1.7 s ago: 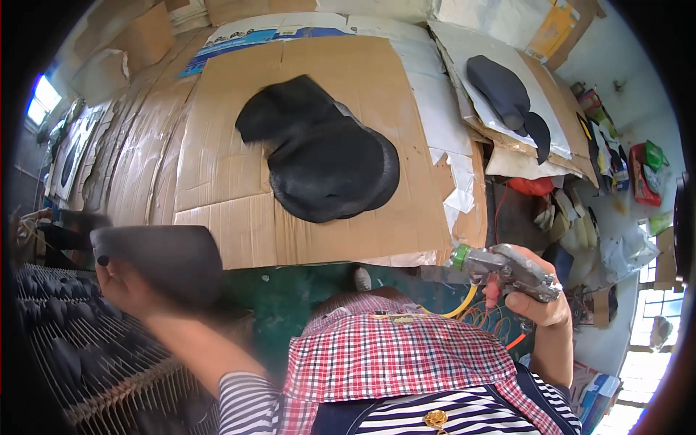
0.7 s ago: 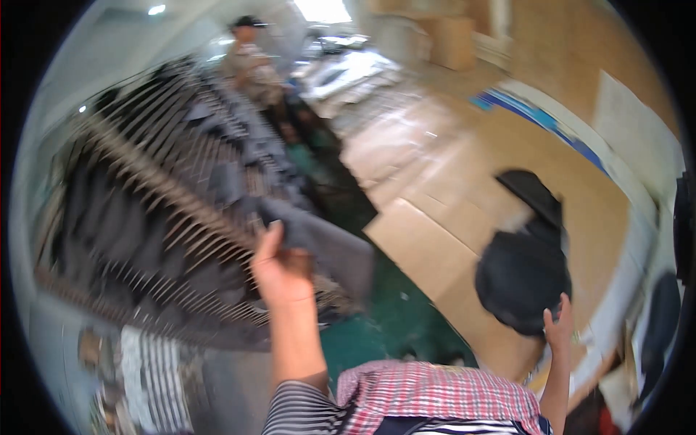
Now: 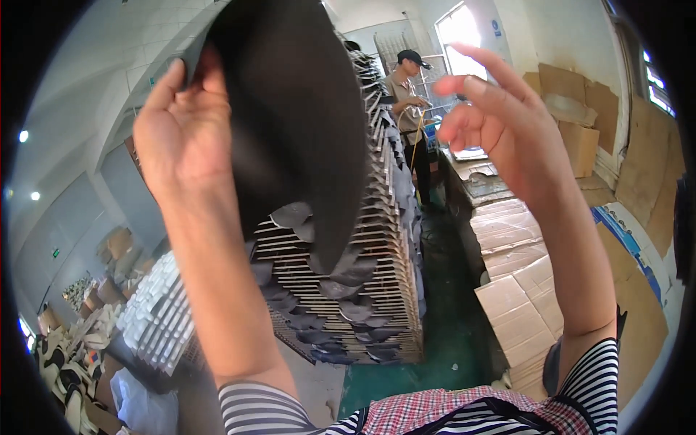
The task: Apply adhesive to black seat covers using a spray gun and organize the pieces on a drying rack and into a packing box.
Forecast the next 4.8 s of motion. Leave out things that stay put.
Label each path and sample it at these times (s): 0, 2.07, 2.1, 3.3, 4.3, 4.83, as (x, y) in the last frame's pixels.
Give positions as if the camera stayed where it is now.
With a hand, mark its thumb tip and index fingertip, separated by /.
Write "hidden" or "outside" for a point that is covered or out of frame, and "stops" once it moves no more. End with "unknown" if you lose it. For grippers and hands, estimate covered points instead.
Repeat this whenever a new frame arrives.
black seat cover: (608, 302) (608, 302) (608, 302) (652, 248) (629, 317) (613, 361)
left hand: (171, 69)/(176, 56) (405, 209)/(422, 201) (436, 224)/(448, 216) (624, 253)/(625, 219) (617, 275)/(626, 266) (581, 373)/(588, 368)
right hand: (469, 98)/(454, 63) (517, 273)/(523, 263) (540, 300)/(547, 292) (662, 237)/(659, 233) (649, 266)/(646, 254) (598, 388)/(607, 378)

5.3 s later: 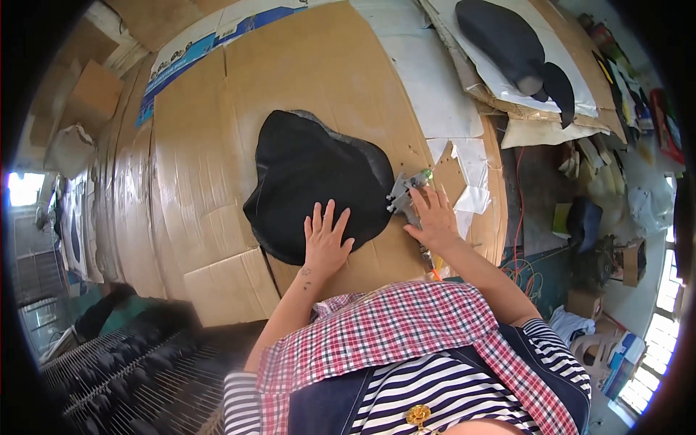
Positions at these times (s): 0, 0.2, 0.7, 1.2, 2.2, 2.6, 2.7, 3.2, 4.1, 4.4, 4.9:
metal spray gun: (409, 198) (412, 198) (477, 346) (464, 416) (462, 422) (522, 400) (518, 397) (528, 377) (527, 383) (531, 393) outside
black seat cover: (315, 187) (317, 192) (311, 212) (311, 212) (311, 212) (317, 203) (314, 200) (319, 199) (309, 243) (214, 342) (182, 367)
left hand: (350, 240)/(347, 211) (357, 242)/(352, 214) (285, 262)/(271, 246) (264, 295)/(257, 287) (256, 288)/(253, 282) (264, 228)/(261, 218) (262, 221)/(259, 212) (267, 224)/(265, 218) (252, 216)/(246, 200) (132, 310)/(128, 292) (140, 355)/(139, 347)
right hand: (413, 227)/(415, 191) (415, 230)/(417, 196) (474, 345)/(479, 298) (473, 401)/(476, 373) (468, 397)/(483, 354) (519, 376)/(532, 330) (518, 376)/(529, 329) (524, 366)/(530, 317) (531, 370)/(537, 314) (533, 375)/(540, 319) (506, 394)/(525, 336)

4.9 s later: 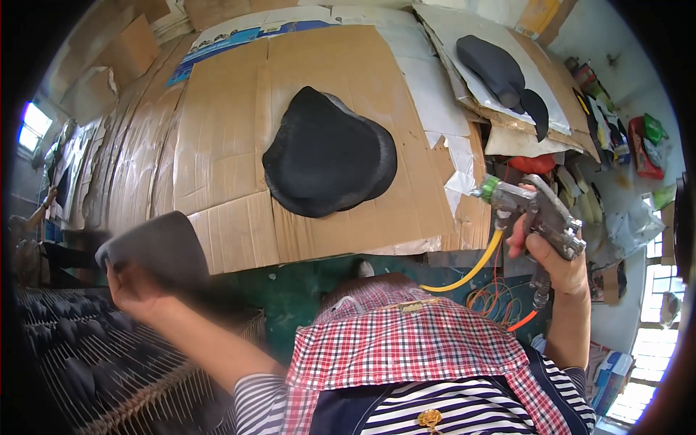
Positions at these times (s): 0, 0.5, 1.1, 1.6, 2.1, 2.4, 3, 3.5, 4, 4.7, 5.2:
metal spray gun: (533, 212) (508, 254) (537, 241) (533, 248) (551, 225) (498, 194) (410, 164) stops
black seat cover: (161, 250) (139, 251) (143, 257) (161, 240) (181, 226) (149, 231) hidden hidden hidden hidden hidden
left hand: (106, 268)/(108, 257) (101, 267)/(102, 258) (106, 258)/(109, 252) (109, 247)/(113, 240) (119, 239)/(122, 234) (119, 241)/(117, 233) unknown
right hand: (530, 246)/(524, 190) (498, 294)/(492, 222) (519, 280)/(523, 211) (521, 290)/(521, 224) (546, 258)/(542, 202) (493, 214)/(493, 179) (233, 200)/(200, 225) unknown

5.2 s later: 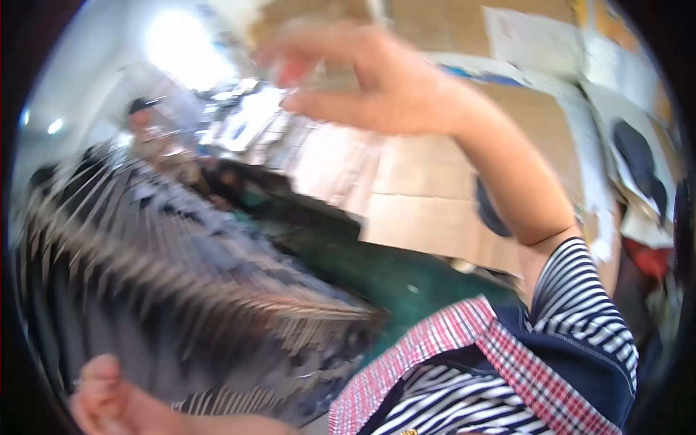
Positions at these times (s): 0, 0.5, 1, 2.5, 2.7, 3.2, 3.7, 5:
metal spray gun: (577, 227) (577, 227) (577, 227) (623, 261) (625, 265) (619, 266) (629, 285) (640, 272)
black seat cover: (489, 209) (511, 209) (498, 168) (375, 216) (380, 215) (379, 213) (377, 219) (394, 218)
left hand: (108, 416)/(87, 378) (485, 207)/(479, 205) (479, 146)/(478, 146) (348, 182)/(353, 169) (349, 185)/(351, 170) (350, 190)/(351, 172) (342, 196)/(349, 178) (365, 188)/(371, 174)
right hand: (311, 95)/(288, 59) (561, 240)/(561, 235) (537, 228)/(536, 223) (613, 280)/(615, 251) (616, 288)/(619, 255) (608, 288)/(612, 257) (621, 302)/(626, 271) (633, 286)/(635, 258)

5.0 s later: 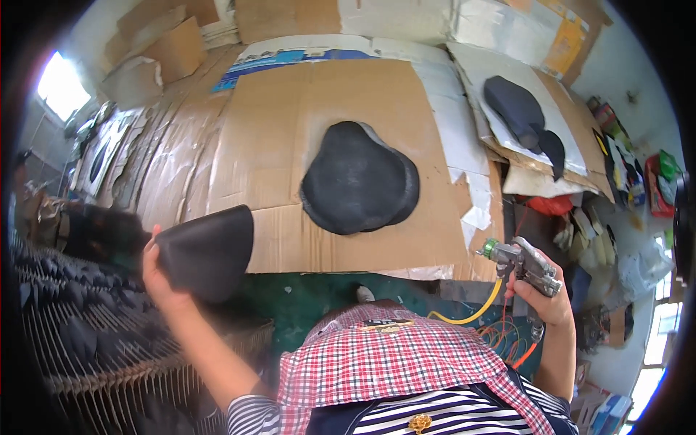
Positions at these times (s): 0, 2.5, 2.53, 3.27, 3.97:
black seat cover: (207, 254) (49, 133) (46, 129) hidden hidden
right hand: (518, 279)/(517, 240) (50, 106)/(51, 103) (48, 103)/(49, 100) unknown

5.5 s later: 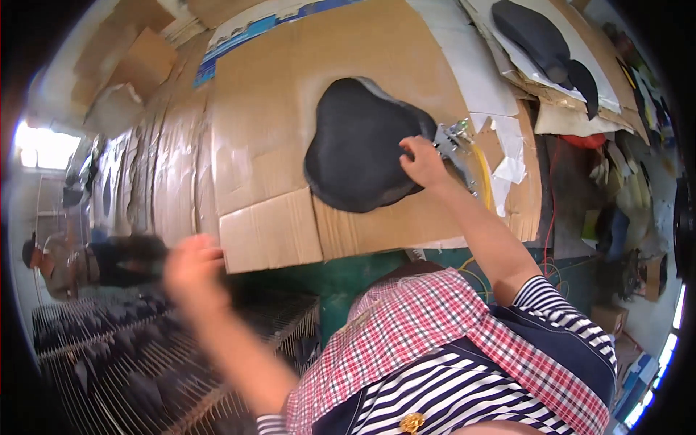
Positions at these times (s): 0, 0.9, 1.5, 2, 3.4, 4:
black seat cover: (361, 147) (331, 148) (174, 180) (258, 152) hidden hidden
left hand: (199, 245)/(205, 242) (253, 181)/(256, 183) (100, 193)/(103, 191) (146, 182)/(162, 174) unknown
right hand: (403, 158)/(402, 146) (401, 134)/(395, 127) (304, 158)/(295, 181) (333, 66)/(331, 76) unknown

